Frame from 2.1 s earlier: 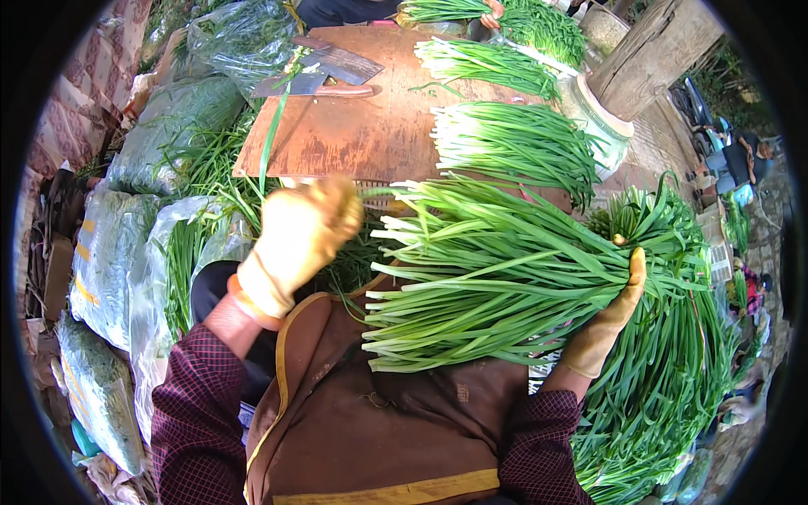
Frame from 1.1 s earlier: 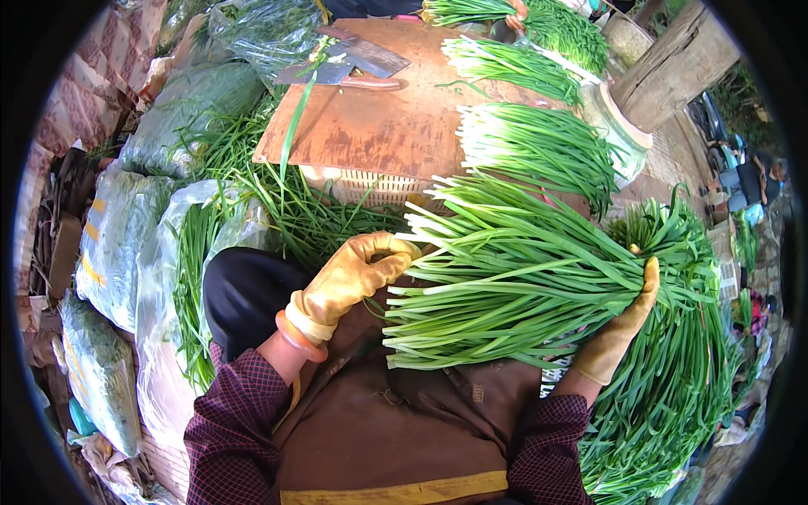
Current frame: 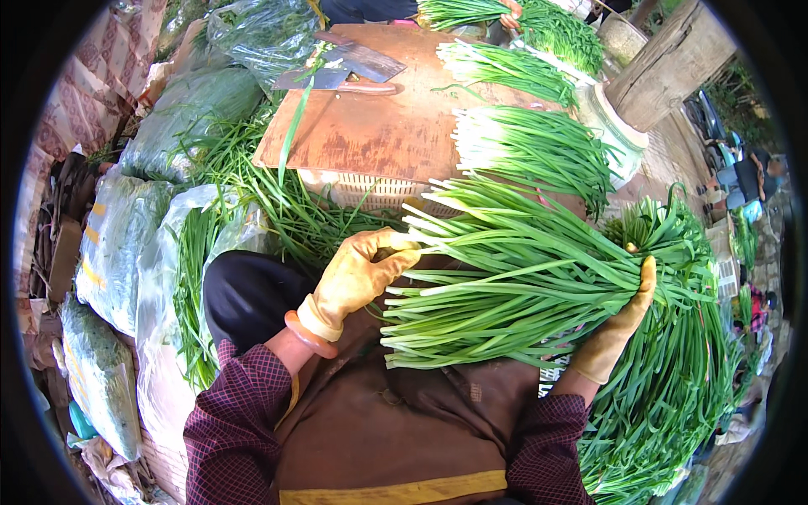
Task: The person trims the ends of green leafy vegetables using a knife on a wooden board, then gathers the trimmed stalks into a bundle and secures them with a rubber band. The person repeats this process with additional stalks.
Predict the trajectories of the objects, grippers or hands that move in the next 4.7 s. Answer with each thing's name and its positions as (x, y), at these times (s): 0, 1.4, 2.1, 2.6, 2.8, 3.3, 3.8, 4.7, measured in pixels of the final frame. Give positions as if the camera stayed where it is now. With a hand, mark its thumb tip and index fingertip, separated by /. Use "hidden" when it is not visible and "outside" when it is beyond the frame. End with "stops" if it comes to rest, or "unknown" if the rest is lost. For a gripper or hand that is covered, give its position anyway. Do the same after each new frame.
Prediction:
bunch of green garlic chives: (530, 274) (526, 274) (524, 255) (521, 254) (519, 260) (528, 259) (532, 257) (524, 259)
left hand: (410, 261)/(417, 249) (346, 245)/(354, 263) (395, 234)/(410, 218) (399, 303)/(403, 300) (412, 346)/(412, 343) (373, 270)/(384, 253) (347, 298)/(343, 285) (251, 370)/(302, 387)
right hand: (652, 264)/(630, 247) (646, 263)/(627, 249) (642, 256)/(626, 244) (639, 255)/(626, 242) (640, 253)/(626, 240) (643, 252)/(627, 244) (644, 253)/(628, 248) (641, 244)/(628, 237)

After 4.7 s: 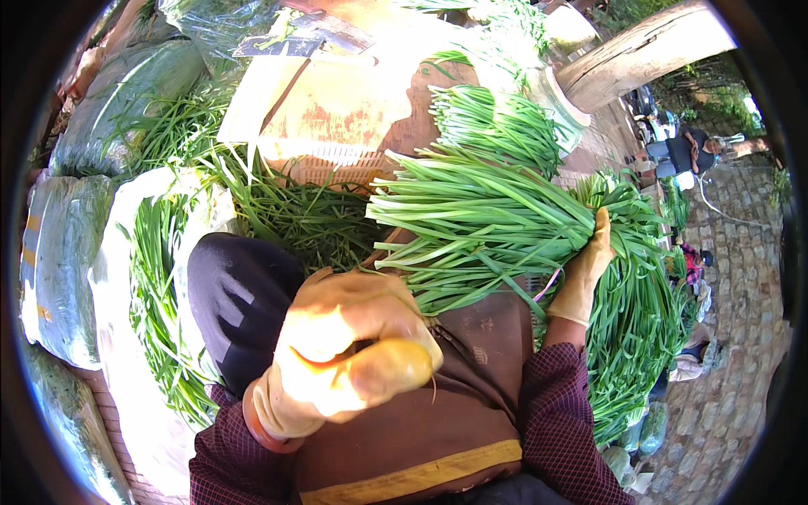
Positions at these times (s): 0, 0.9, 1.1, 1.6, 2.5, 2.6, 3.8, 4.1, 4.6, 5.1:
left hand: (434, 364)/(437, 368) (568, 312)/(557, 310) (608, 457)/(609, 440) (291, 222)/(298, 222) (348, 267)/(357, 242) (350, 266)/(359, 240) (312, 200)/(305, 157) (423, 281)/(446, 261) (378, 267)/(389, 248) (432, 281)/(437, 272)

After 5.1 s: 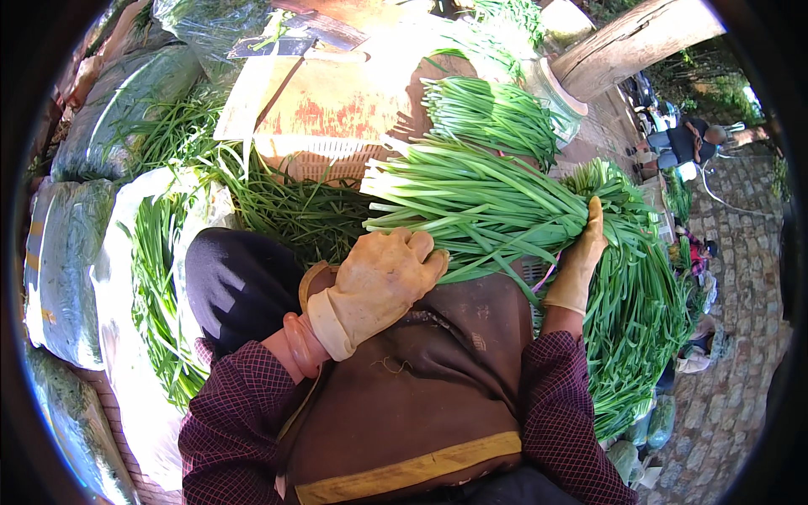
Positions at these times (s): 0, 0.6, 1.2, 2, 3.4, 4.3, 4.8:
bunch of green garlic chives: (490, 208) (485, 212) (485, 206) (483, 208) (505, 205) (485, 142) (345, 92)
left hand: (426, 268)/(431, 259) (191, 166)/(190, 150) (441, 288)/(435, 279) (396, 301)/(396, 273) (401, 236)/(379, 166) (325, 143)/(323, 109) (267, 156)/(290, 142)
right hand: (596, 199)/(584, 197) (592, 205)/(584, 201) (590, 202)/(583, 198) (584, 206)/(576, 202) (626, 194)/(616, 183) (655, 73)/(573, 33) (399, 20)/(423, 8)

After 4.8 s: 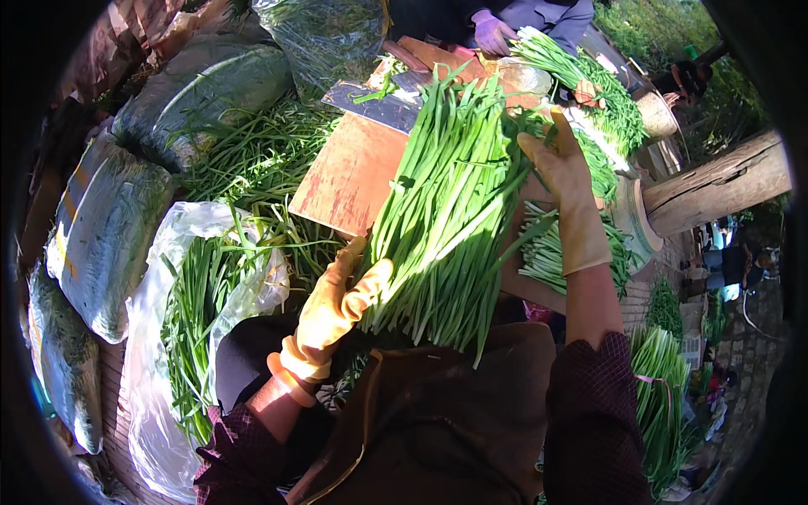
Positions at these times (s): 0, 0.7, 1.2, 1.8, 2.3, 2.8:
bunch of green garlic chives: (448, 212) (460, 218) (452, 229) (455, 232) (471, 228) (462, 223)
left hand: (345, 267)/(373, 245) (432, 307)/(420, 281) (369, 277)/(421, 301) (392, 311)/(410, 295) (435, 326)/(425, 285) (397, 300)/(392, 277)
right hand: (527, 136)/(551, 118) (457, 307)/(453, 286) (442, 322)/(445, 300) (457, 321)/(459, 297) (450, 316)/(449, 294) (452, 321)/(452, 300)

